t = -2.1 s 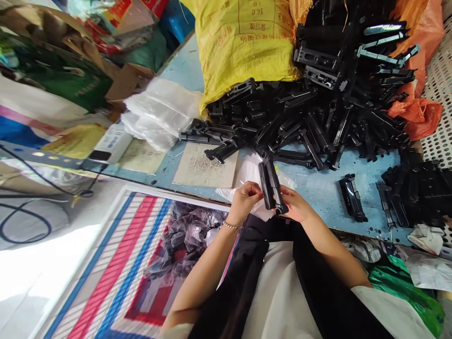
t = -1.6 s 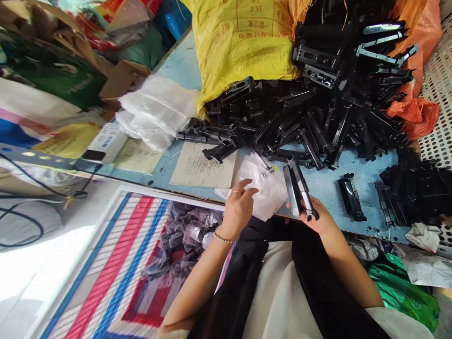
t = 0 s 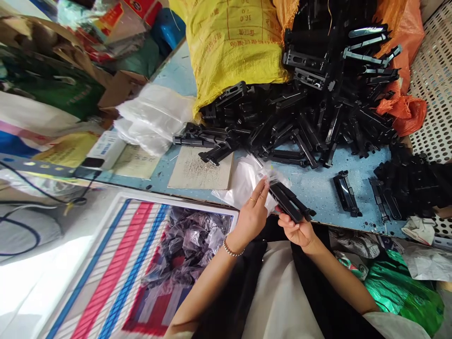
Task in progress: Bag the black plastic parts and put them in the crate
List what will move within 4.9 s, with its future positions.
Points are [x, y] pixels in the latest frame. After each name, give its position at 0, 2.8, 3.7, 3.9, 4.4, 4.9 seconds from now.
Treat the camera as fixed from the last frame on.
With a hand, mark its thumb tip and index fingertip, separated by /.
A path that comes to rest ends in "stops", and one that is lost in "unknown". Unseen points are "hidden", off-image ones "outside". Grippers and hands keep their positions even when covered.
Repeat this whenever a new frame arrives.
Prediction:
black plastic part: [291, 202] hidden [234, 275] [231, 277] [200, 279] hidden
clear plastic bag: [268, 188] hidden [214, 248] [224, 256] [188, 270] [203, 265]
right hand: [296, 213]/[277, 210] [258, 234]/[267, 230] [226, 251]/[228, 253] [237, 258]/[237, 259] [205, 263]/[202, 266] [231, 247]/[229, 245]

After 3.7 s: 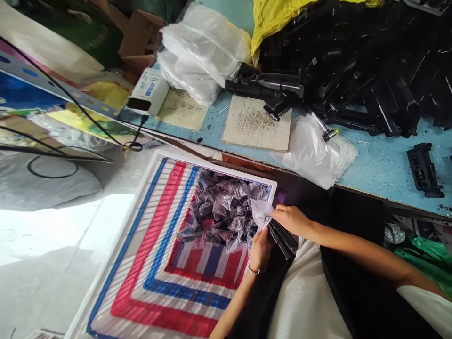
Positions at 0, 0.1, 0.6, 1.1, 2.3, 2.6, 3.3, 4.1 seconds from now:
black plastic part: [282, 240] [280, 241] [245, 239] hidden hidden hidden hidden hidden
clear plastic bag: [261, 213] [269, 221] [234, 229] [237, 228] hidden hidden hidden hidden
black plastic part: [425, 170] [425, 170] [425, 170] [425, 170] [407, 160] [405, 163] [407, 173] [375, 160]
left hand: [268, 226]/[272, 228] [273, 234]/[276, 242] [241, 243]/[241, 257] [251, 226]/[252, 233] [321, 164]/[319, 167] [321, 159]/[314, 162] stops
right hand: [274, 217]/[274, 219] [284, 224]/[283, 226] [251, 226]/[247, 228] [277, 214]/[273, 212] [414, 168]/[398, 161] [406, 174]/[409, 166] [407, 181]/[403, 183] [377, 171]/[357, 176]

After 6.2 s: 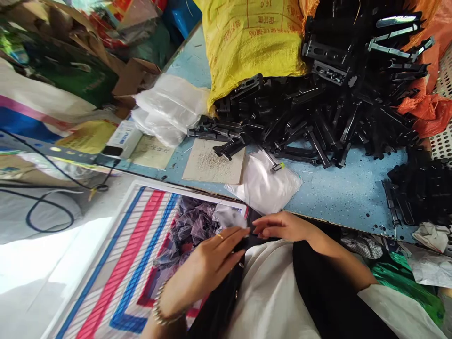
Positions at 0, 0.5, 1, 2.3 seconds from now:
small hammer: [270, 158] [272, 154] [295, 167] [345, 192]
worn beige square board: [214, 162] [214, 162] [214, 162] [223, 164]
right hand: [264, 227]/[254, 222] [267, 161]/[270, 162] [303, 177]/[308, 178] [268, 177]/[277, 164]

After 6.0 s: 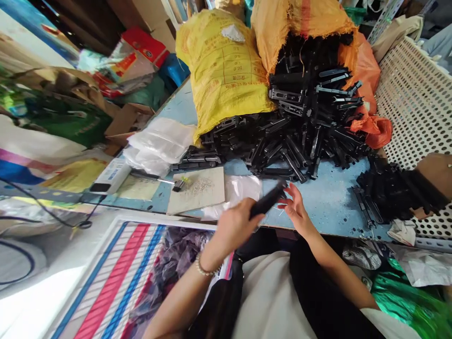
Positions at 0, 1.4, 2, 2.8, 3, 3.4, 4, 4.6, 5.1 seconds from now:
black plastic part: [268, 200] [316, 200] [318, 200] [325, 201] stops
black plastic part: hidden [322, 164] [326, 188] [310, 192] [311, 202] stops
black plastic part: hidden hidden hidden hidden [298, 162] [293, 168] [304, 188] [289, 187] [296, 201]
left hand: [259, 215]/[253, 208] [311, 212]/[308, 200] [315, 190]/[314, 185] unknown
right hand: [287, 205]/[290, 186] [313, 171]/[318, 169] [328, 205]/[321, 208] [298, 190]/[301, 194] [300, 160]/[304, 157] [301, 188]/[302, 181] [306, 185]/[304, 185] [290, 202]/[296, 207] [299, 177]/[296, 177]

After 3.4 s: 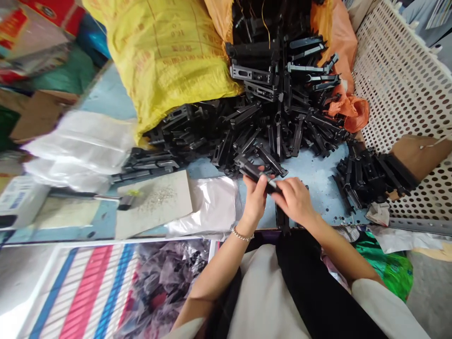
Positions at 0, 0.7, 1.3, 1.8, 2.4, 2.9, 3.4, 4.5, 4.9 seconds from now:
black plastic part: [301, 212] [301, 212] [301, 212] [301, 212] [301, 212] [301, 212] hidden [307, 187] [318, 190]
black plastic part: [282, 217] [282, 217] [282, 217] [282, 217] [282, 217] [282, 217] [282, 217] [294, 199] [308, 197]
black plastic part: [258, 175] [270, 201] [259, 194] [294, 202] stops
black plastic part: [270, 159] [270, 159] [270, 159] [266, 163] [260, 194] [257, 207] [275, 205] stops
black plastic part: hidden hidden hidden [246, 174] [246, 174] [249, 173] [255, 199] [257, 200] [268, 197]
left hand: [265, 178]/[258, 169] [272, 197]/[278, 189] [260, 192]/[260, 185] [257, 191]/[257, 179] [268, 186]/[265, 187] [250, 195]/[246, 190] [253, 189]/[256, 181] [254, 188]/[253, 186] [256, 207]/[256, 199]
right hand: [278, 189]/[279, 179] [282, 185]/[282, 183] [268, 204]/[276, 207] [276, 174]/[274, 173] [273, 193]/[274, 201] [256, 175]/[255, 170] [270, 186]/[274, 188] [296, 198]/[295, 185] [272, 219]/[272, 202]

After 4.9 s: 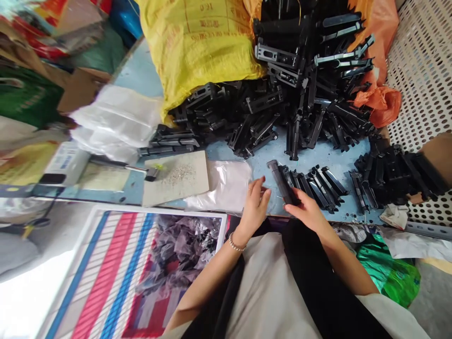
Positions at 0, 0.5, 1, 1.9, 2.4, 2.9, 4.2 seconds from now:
black plastic part: [295, 184] [295, 184] [295, 184] [295, 184] [295, 184] [288, 195] [246, 179]
black plastic part: [282, 185] [281, 188] [295, 180] [321, 204] [211, 255] [202, 253] hidden
clear plastic bag: hidden [259, 190] [273, 191] [305, 174] [225, 243] [202, 253] hidden
left hand: [270, 192]/[270, 185] [262, 193]/[258, 195] [257, 192]/[267, 190] [293, 205]/[308, 196] [203, 252]/[216, 236] [220, 239]/[210, 248] [244, 193]/[243, 194]
right hand: [284, 207]/[284, 191] [289, 207]/[278, 200] [304, 197]/[293, 192] [330, 206]/[308, 213] [273, 226]/[261, 220] [289, 180]/[281, 184] [255, 188]/[254, 192]

